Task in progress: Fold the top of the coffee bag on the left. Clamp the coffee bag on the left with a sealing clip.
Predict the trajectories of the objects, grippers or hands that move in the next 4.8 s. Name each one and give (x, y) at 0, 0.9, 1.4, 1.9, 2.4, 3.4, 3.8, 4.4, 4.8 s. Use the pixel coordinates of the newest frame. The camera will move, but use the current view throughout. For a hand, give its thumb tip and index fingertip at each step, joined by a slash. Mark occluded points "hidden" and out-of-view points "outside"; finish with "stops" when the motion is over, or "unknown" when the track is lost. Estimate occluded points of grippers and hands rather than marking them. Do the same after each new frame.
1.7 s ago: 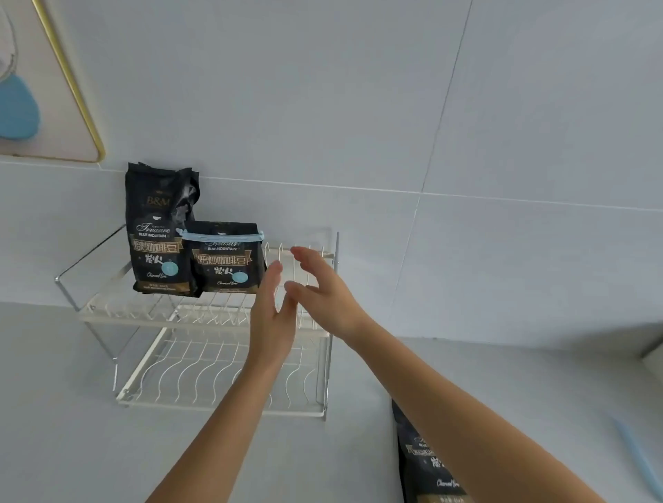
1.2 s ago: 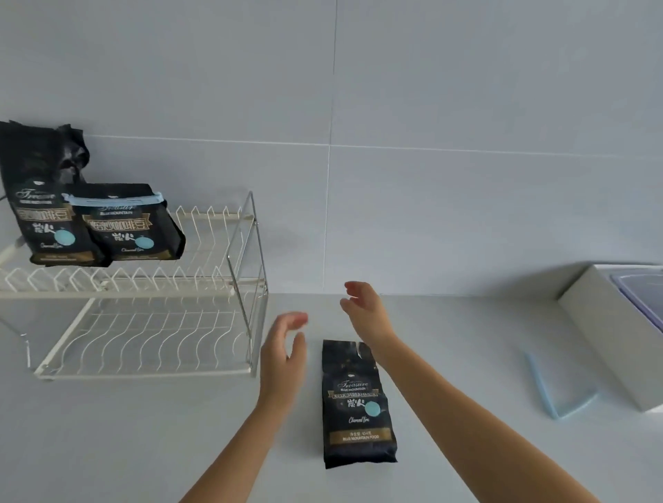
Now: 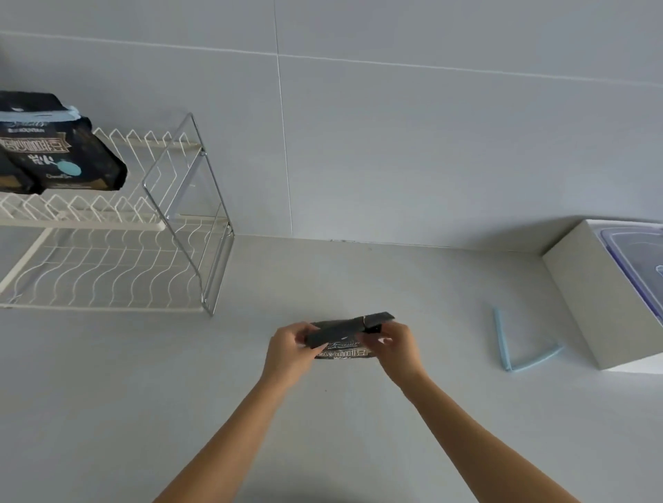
black coffee bag: (345, 338) (372, 354) (385, 344) (381, 349) (381, 364) (382, 374) stops
light blue sealing clip: (515, 353) (515, 353) (515, 353) (515, 353) (515, 353) (515, 353) (515, 353) (487, 343) (411, 319)
left hand: (327, 341)/(327, 339) (359, 341)/(344, 328) (371, 340)/(360, 290) (350, 334)/(362, 336) (369, 351)/(374, 344) (369, 347)/(360, 352) (366, 341)/(364, 335) (368, 344)/(366, 355) (359, 347)/(369, 353)
right hand: (357, 336)/(356, 333) (400, 353)/(412, 314) (407, 344)/(404, 312) (406, 338)/(397, 310) (407, 340)/(398, 338) (406, 341)/(412, 350) (445, 322)/(446, 316) (490, 369)/(495, 369) (448, 347)/(453, 346)

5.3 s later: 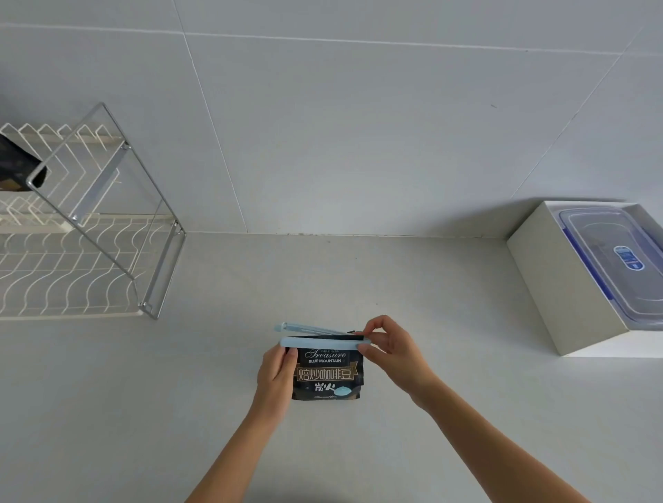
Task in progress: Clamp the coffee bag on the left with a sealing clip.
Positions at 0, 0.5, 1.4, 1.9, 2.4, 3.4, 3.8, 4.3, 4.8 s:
light blue sealing clip: (323, 339) (316, 341) (319, 343) (321, 348) (322, 348) (306, 342) (307, 342) (320, 343) (324, 337)
left hand: (292, 346)/(306, 344) (307, 347)/(316, 342) (305, 351)/(310, 344) (305, 355)/(306, 356) (303, 352)/(309, 346) (300, 359)/(303, 351) (299, 354)/(306, 348) (306, 349)/(314, 345) (276, 323)/(272, 310)
right hand: (359, 345)/(367, 339) (353, 340)/(355, 329) (278, 338)/(278, 338) (280, 337)/(281, 339) (284, 341)/(281, 339) (314, 340)/(310, 335) (310, 343)/(302, 332) (320, 357)/(314, 336) (357, 348)/(355, 345)

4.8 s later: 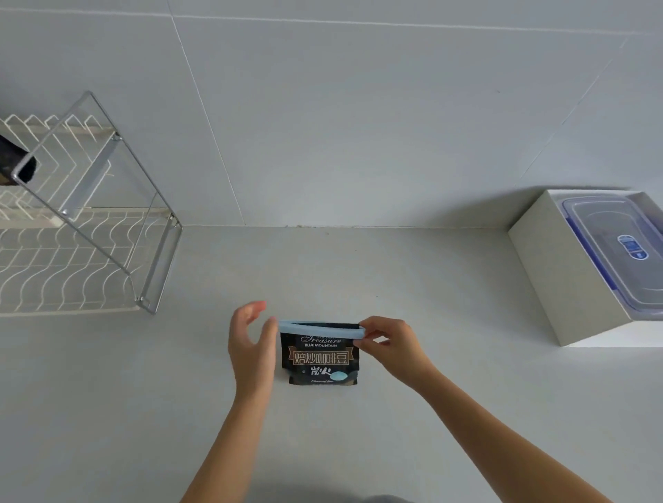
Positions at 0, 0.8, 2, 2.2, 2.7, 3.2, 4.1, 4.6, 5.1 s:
black coffee bag: (321, 357) (328, 357) (311, 358) (308, 361) (320, 362) (320, 360) (323, 348) (325, 356) (328, 364)
light blue sealing clip: (322, 331) (356, 330) (301, 335) (298, 340) (300, 341) (301, 339) (312, 336) (309, 345) (321, 353)
left hand: (274, 318)/(270, 304) (352, 324)/(352, 322) (287, 329)/(294, 327) (282, 330)/(290, 331) (278, 326)/(290, 331) (278, 326)/(285, 329) (284, 319)/(297, 323) (304, 338)/(308, 337) (304, 346)/(303, 336)
right hand: (356, 341)/(355, 338) (353, 332)/(345, 321) (314, 328)/(313, 330) (311, 330)/(308, 333) (287, 331)/(295, 325) (292, 326)/(310, 324) (298, 316)/(319, 316) (294, 331)/(297, 326) (337, 345)/(341, 330)

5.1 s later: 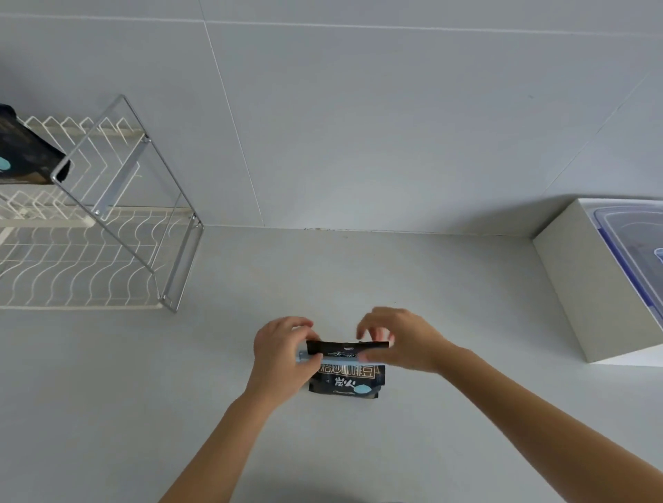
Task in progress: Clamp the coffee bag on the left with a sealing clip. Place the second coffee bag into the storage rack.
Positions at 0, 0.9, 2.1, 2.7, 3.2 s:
black coffee bag: (347, 371) (366, 369) (208, 295) outside (53, 153)
light blue sealing clip: (340, 360) (360, 358) (210, 267) outside (36, 131)
left hand: (323, 352)/(321, 342) (367, 355)/(361, 359) (174, 323)/(171, 287) outside (25, 150)/(25, 168)
right hand: (356, 352)/(361, 337) (378, 361)/(378, 358) (213, 300)/(228, 280) outside (67, 133)/(66, 109)

